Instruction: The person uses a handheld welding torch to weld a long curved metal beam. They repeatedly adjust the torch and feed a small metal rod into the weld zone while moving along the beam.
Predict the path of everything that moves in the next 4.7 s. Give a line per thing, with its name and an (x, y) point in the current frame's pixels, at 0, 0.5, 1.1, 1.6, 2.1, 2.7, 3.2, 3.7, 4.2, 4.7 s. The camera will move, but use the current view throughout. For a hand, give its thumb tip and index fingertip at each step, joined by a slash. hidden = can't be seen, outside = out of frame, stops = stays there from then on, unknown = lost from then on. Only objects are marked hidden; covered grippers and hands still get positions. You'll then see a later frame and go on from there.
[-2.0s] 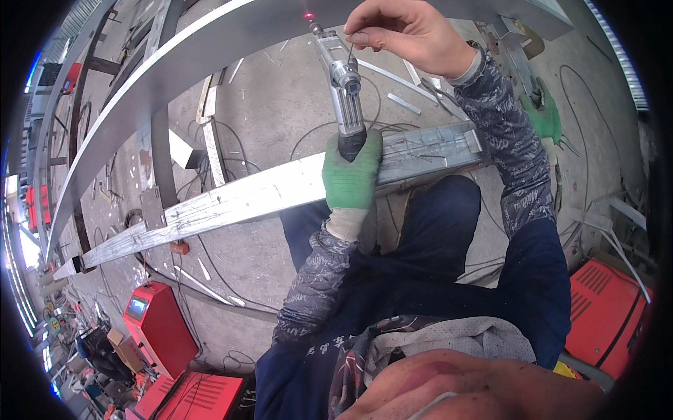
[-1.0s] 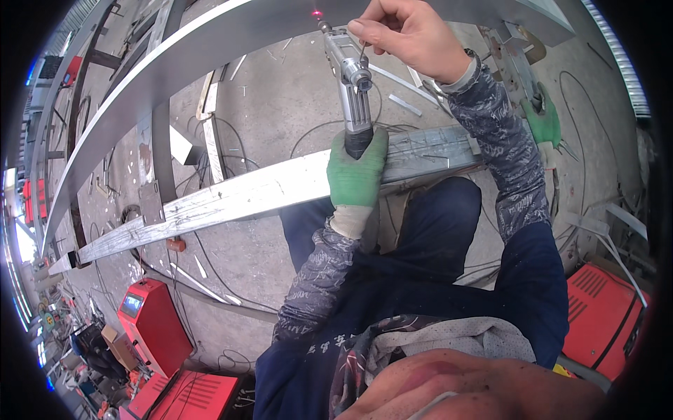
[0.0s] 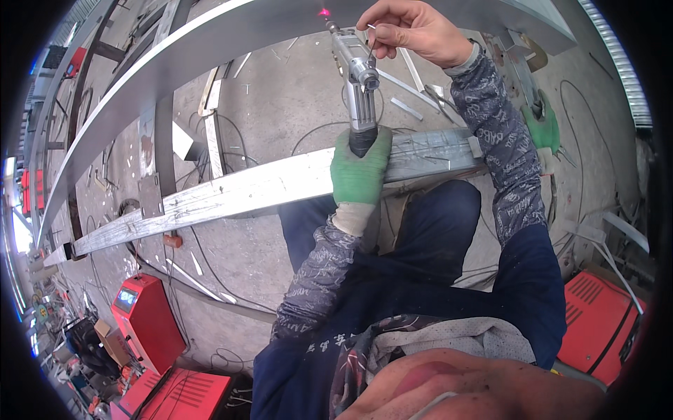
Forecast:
silver handheld welding torch: (359, 78) (359, 79) (360, 78) (360, 78) (359, 78) (358, 78) (359, 78) (374, 92) (365, 83) (366, 82)
small L-shaped metal hex key: (372, 42) (372, 44) (371, 47) (371, 47) (371, 47) (370, 47) (369, 48) (388, 66) (377, 57) (379, 60)
left hand: (385, 132)/(372, 138) (385, 132)/(373, 139) (384, 132)/(373, 139) (385, 132)/(373, 139) (385, 132)/(373, 139) (383, 132)/(371, 140) (384, 132)/(372, 139) (396, 151)/(384, 154) (388, 141)/(373, 145) (389, 139)/(370, 140)
right hand: (375, 32)/(357, 27) (374, 32)/(361, 28) (373, 30)/(367, 28) (371, 31)/(375, 30) (369, 31)/(381, 30) (369, 32)/(382, 31) (370, 35)/(371, 30) (391, 53)/(392, 44) (381, 36)/(379, 41) (378, 38)/(387, 54)

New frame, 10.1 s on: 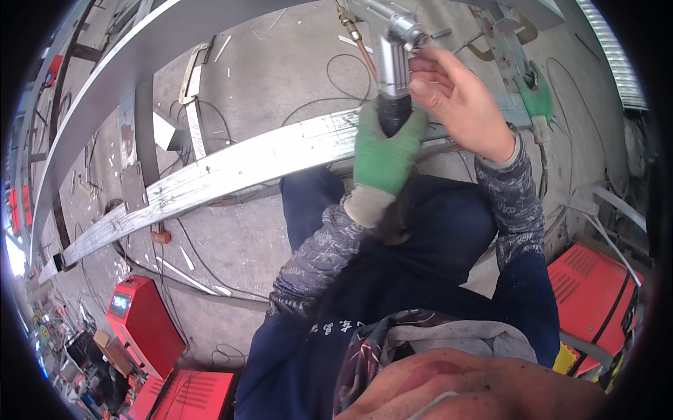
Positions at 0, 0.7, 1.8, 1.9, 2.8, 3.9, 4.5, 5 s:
silver handheld welding torch: (393, 37) (568, 129) (481, 204) (483, 204) (490, 217) stops
small L-shaped metal hex key: (439, 35) hidden (519, 173) (523, 177) (539, 203) hidden hidden hidden
left hand: (422, 114)/(401, 100) (481, 230)/(492, 179) (271, 130)/(260, 123) stops
right hand: (412, 83)/(411, 51) (558, 142)/(565, 103) (472, 249)/(484, 218) (474, 252)/(485, 220) (478, 266)/(491, 237) stops

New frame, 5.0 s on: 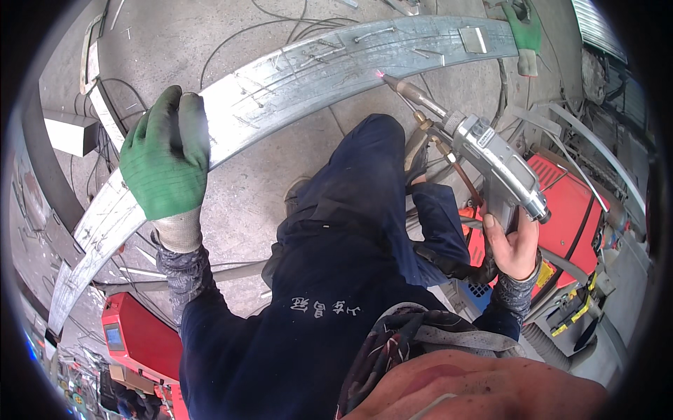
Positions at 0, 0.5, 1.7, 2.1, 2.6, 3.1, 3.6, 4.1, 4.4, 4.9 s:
silver handheld welding torch: (500, 169) (501, 169) (503, 166) (564, 112) outside outside outside outside outside outside
left hand: (196, 99)/(175, 90) (193, 99)/(175, 87) (196, 102)/(174, 89) (197, 101)/(175, 95) (173, 102)/(163, 87) (376, 110)/(353, 52) (363, 77)/(331, 39) (359, 54)/(313, 32) (357, 52)/(288, 29) (361, 53)/(302, 28)
right hand: (488, 219)/(499, 188) (488, 218)/(500, 188) (487, 216)/(500, 187) (529, 183)/(548, 147) (431, 49)/outside (329, 23)/outside (324, 28)/outside (316, 34)/outside outside unknown

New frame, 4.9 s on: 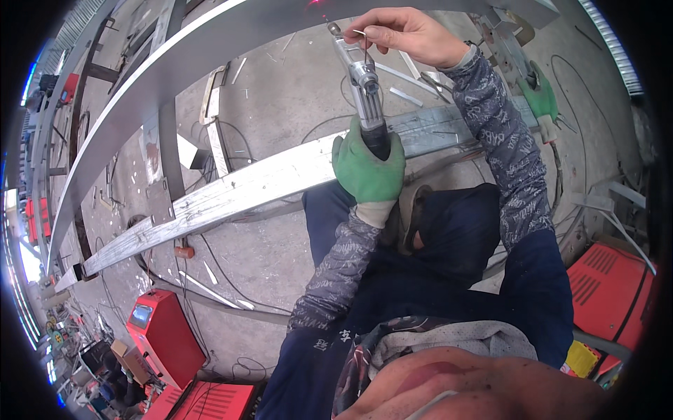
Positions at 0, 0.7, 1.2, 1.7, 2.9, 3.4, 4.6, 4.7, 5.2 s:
silver handheld welding torch: (363, 80) (364, 80) (366, 82) (366, 81) (363, 74) (360, 74) (367, 71) (369, 72) (375, 70)
small L-shaped metal hex key: (365, 42) (367, 42) (366, 42) (366, 42) (380, 118) (373, 139) (312, 92) (314, 81) (359, 84)
left hand: (395, 136)/(358, 118) (396, 137)/(356, 119) (392, 135)/(359, 119) (395, 137)/(360, 118) (390, 140)/(355, 114) (356, 130)/(353, 111) (315, 101)/(320, 102) (314, 90)/(323, 93) (344, 95)/(348, 85)
right hand: (369, 39)/(347, 28) (371, 37)/(345, 28) (367, 41)/(348, 33) (366, 42)/(348, 33) (387, 126)/(392, 116) (379, 134)/(380, 119) (358, 124)/(372, 84) (358, 124)/(372, 85) (361, 123)/(369, 95)

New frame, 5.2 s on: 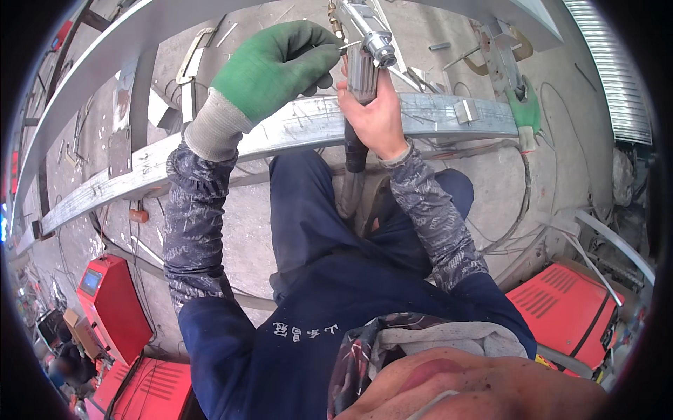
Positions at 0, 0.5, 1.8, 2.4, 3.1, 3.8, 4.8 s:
silver handheld welding torch: (367, 42) (370, 42) (370, 44) (369, 44) (362, 42) (357, 42) (352, 38)
left hand: (334, 51)/(338, 45) (347, 57)/(347, 54) (351, 51)/(352, 56) (347, 53)/(351, 58) (315, 67)/(331, 45) (330, 44)/(337, 41) (320, 43)/(328, 51)

